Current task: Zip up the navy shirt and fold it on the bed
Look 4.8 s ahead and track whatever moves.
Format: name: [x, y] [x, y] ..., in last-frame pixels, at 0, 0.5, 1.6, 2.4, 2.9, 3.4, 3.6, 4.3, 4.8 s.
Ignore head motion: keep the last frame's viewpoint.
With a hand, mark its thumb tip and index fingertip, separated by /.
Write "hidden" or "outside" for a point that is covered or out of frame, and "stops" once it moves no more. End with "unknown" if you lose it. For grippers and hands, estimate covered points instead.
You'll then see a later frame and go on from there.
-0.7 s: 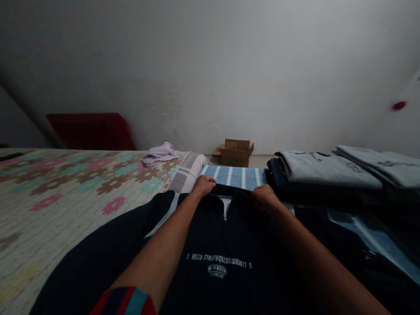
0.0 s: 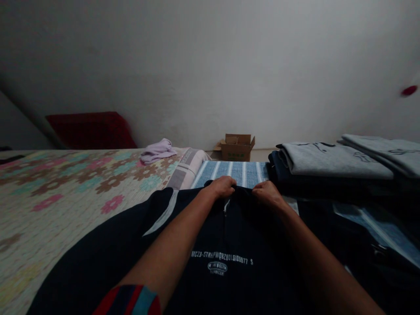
left hand: [231, 191]/[237, 192] [234, 188]/[240, 190] [249, 201]/[243, 201] [253, 203]/[245, 203] [251, 194]/[250, 196] [251, 195]/[250, 189] [241, 188]/[241, 179] [211, 185]/[213, 187] [208, 184]/[208, 188]
right hand: [256, 195]/[252, 198] [257, 196]/[251, 194] [255, 192]/[253, 187] [253, 188]/[259, 184] [253, 187]/[252, 181] [252, 187]/[248, 184] [252, 187]/[248, 184] [247, 189]/[245, 185] [230, 192]/[225, 189]

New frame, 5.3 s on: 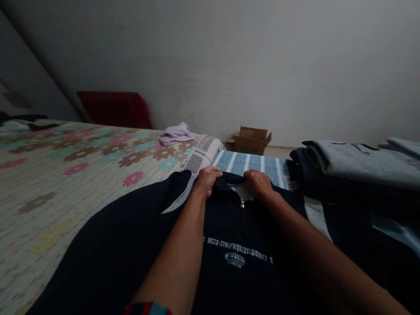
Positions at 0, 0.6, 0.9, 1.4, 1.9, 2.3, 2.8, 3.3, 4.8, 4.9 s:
left hand: [223, 174]/[222, 172] [223, 177]/[222, 172] [223, 180]/[223, 173] [223, 179]/[222, 173] [224, 180]/[224, 174] [225, 186]/[227, 169] [226, 187]/[229, 168] [226, 187]/[230, 170] [226, 178]/[233, 180] [226, 178]/[232, 180]
right hand: [250, 180]/[245, 181] [238, 182]/[236, 183] [241, 179]/[237, 179] [236, 181]/[232, 180] [235, 174]/[232, 174] [236, 173]/[232, 170] [234, 170]/[234, 170] [230, 188]/[237, 195] [249, 182]/[249, 180] [250, 181]/[249, 180]

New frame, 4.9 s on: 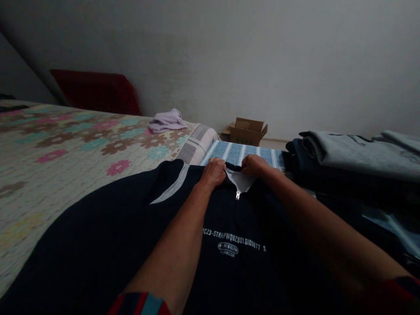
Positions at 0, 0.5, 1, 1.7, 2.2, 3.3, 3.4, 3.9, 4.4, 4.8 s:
left hand: [220, 169]/[226, 171] [219, 169]/[226, 168] [254, 178]/[252, 178] [251, 185]/[259, 179] [252, 191]/[263, 176] [241, 187]/[248, 186] [241, 187]/[248, 186] [244, 186]/[254, 187] [248, 186]/[256, 182] [248, 184]/[256, 178]
right hand: [244, 172]/[243, 172] [244, 166]/[244, 166] [272, 167]/[263, 165] [271, 182]/[259, 182] [270, 189]/[260, 187] [268, 188]/[259, 185] [267, 188]/[259, 185] [256, 189]/[256, 180] [256, 188]/[256, 181] [257, 188]/[253, 186]

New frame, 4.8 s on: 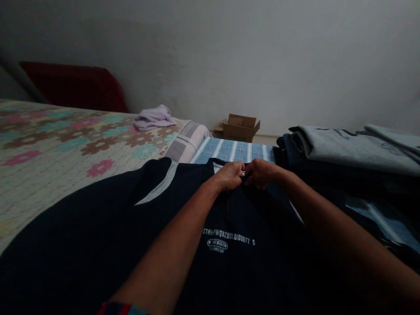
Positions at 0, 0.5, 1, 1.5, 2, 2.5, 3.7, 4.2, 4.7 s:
navy zip-collar shirt: [217, 246] [218, 246] [219, 246] [218, 245] [219, 245] [218, 245] [212, 240] [206, 238] [204, 238]
left hand: [238, 181]/[247, 175] [232, 172]/[237, 167] [221, 176]/[226, 175] [222, 172]/[224, 175] [222, 167]/[224, 168] [220, 163]/[221, 162] stops
right hand: [247, 185]/[244, 183] [247, 186]/[244, 184] [242, 193]/[239, 190] [240, 194]/[240, 191] [241, 197]/[235, 182] [245, 195]/[240, 182] [246, 265]/[236, 243] stops

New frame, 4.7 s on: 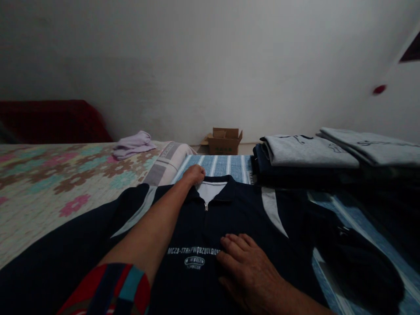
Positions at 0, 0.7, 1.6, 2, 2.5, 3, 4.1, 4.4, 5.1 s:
left hand: [200, 179]/[205, 178] [200, 177]/[204, 176] [210, 181]/[213, 180] [211, 225]/[217, 221] outside outside outside stops
right hand: [223, 282]/[215, 261] [223, 281]/[216, 260] [220, 280]/[217, 260] [221, 281]/[216, 265] outside/[226, 295] outside outside outside outside

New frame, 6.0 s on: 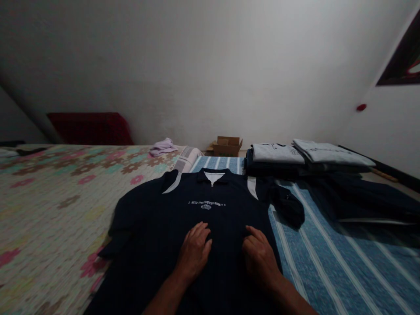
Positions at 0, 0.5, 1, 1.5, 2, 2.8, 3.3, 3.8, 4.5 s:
left hand: [208, 240]/[212, 232] [208, 240]/[212, 233] [208, 240]/[212, 233] [208, 240]/[212, 233] [208, 241]/[212, 233] [207, 243]/[213, 233] [209, 243]/[213, 228] [209, 245]/[211, 230] [190, 239]/[195, 226]
right hand: [251, 246]/[244, 254] [251, 248]/[244, 255] [249, 247]/[244, 256] [249, 248]/[244, 257] [249, 249]/[244, 258] [248, 251]/[245, 259] [249, 251]/[243, 257] [248, 256]/[243, 262] [204, 238]/[201, 236]

